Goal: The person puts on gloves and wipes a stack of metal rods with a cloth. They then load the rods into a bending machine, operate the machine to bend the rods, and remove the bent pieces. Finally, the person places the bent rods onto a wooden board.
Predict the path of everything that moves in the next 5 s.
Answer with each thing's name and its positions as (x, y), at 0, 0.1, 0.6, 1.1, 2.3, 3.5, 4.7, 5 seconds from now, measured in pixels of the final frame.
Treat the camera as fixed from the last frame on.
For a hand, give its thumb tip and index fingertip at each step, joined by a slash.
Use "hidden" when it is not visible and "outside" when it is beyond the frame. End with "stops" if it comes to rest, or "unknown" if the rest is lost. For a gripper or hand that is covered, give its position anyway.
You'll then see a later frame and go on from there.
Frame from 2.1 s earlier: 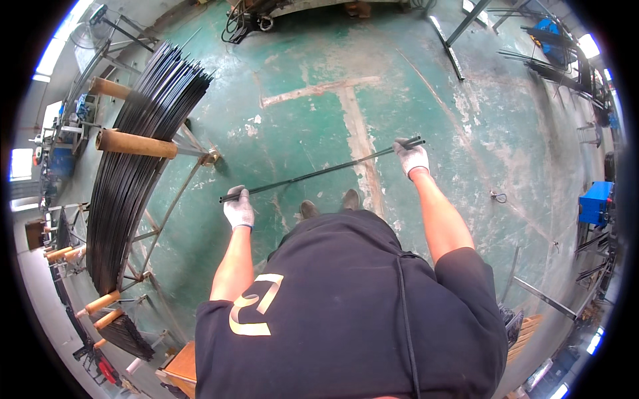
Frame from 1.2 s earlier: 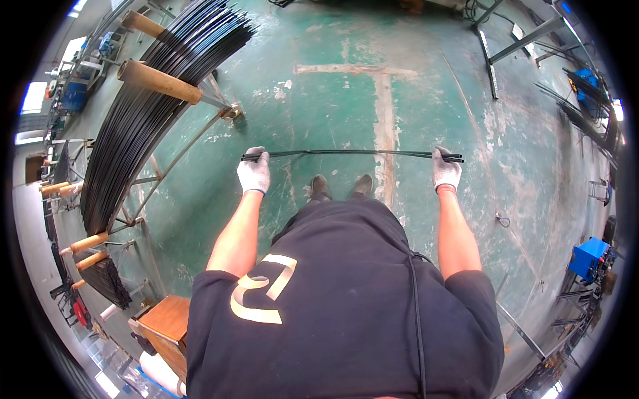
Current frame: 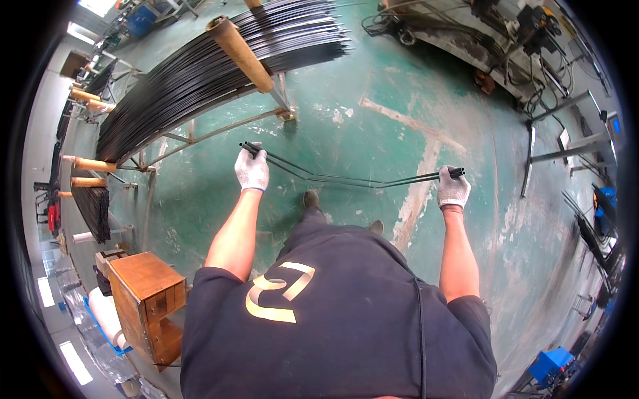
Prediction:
bent black metal rods: (344, 181) (329, 171) (268, 126) (265, 98) (195, 129) (106, 234) (127, 277) (125, 276)
left hand: (262, 152)/(258, 145) (248, 147)/(244, 140) (206, 115)/(203, 112) (206, 101)/(204, 99) (147, 147)/(148, 149) (78, 286)/(82, 286) (140, 314)/(145, 318) (138, 308)/(143, 311)
right hand: (444, 167)/(444, 170) (429, 151)/(430, 154) (362, 87)/(368, 91) (336, 59)/(342, 62) (258, 55)/(260, 58) (117, 188)/(121, 189) (115, 275)/(116, 274) (116, 278)/(116, 277)

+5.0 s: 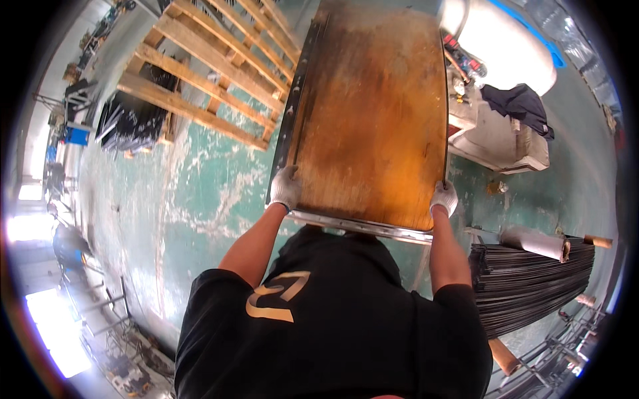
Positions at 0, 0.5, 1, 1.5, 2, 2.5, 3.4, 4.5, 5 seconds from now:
bent black metal rods: (357, 230) (350, 219) stops
left hand: (296, 177)/(293, 170) (258, 206)/(258, 203) (253, 215)/(254, 213) (252, 209)/(253, 208) (309, 219)/(314, 216) stops
right hand: (439, 182)/(442, 181) (355, 213)/(357, 209) (342, 220)/(346, 220) (342, 219)/(344, 218) (404, 216)/(412, 213) (435, 223)/(441, 221) stops

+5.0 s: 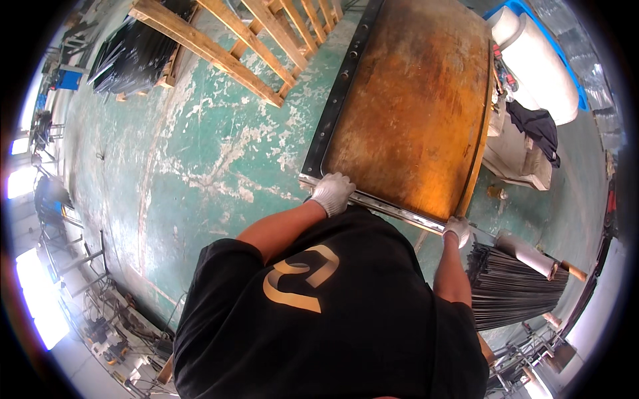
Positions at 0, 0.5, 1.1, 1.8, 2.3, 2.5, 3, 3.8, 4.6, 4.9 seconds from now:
bent black metal rods: (385, 201) (391, 205) (467, 231) (420, 185) (405, 192) (401, 197) (390, 203) stops
left hand: (345, 196)/(348, 193) (346, 195)/(347, 193) (388, 184)/(387, 178) (352, 132)/(357, 130) (351, 138)/(349, 135) (343, 148)/(342, 142) (351, 192)/(356, 189) (347, 192)/(349, 189) stops
right hand: (454, 221)/(457, 221) (456, 221)/(460, 224) (560, 262)/(558, 234) (386, 193)/(387, 186) (404, 196)/(405, 190) (398, 201)/(400, 197) (387, 208)/(388, 203) (457, 221)/(461, 217) stops

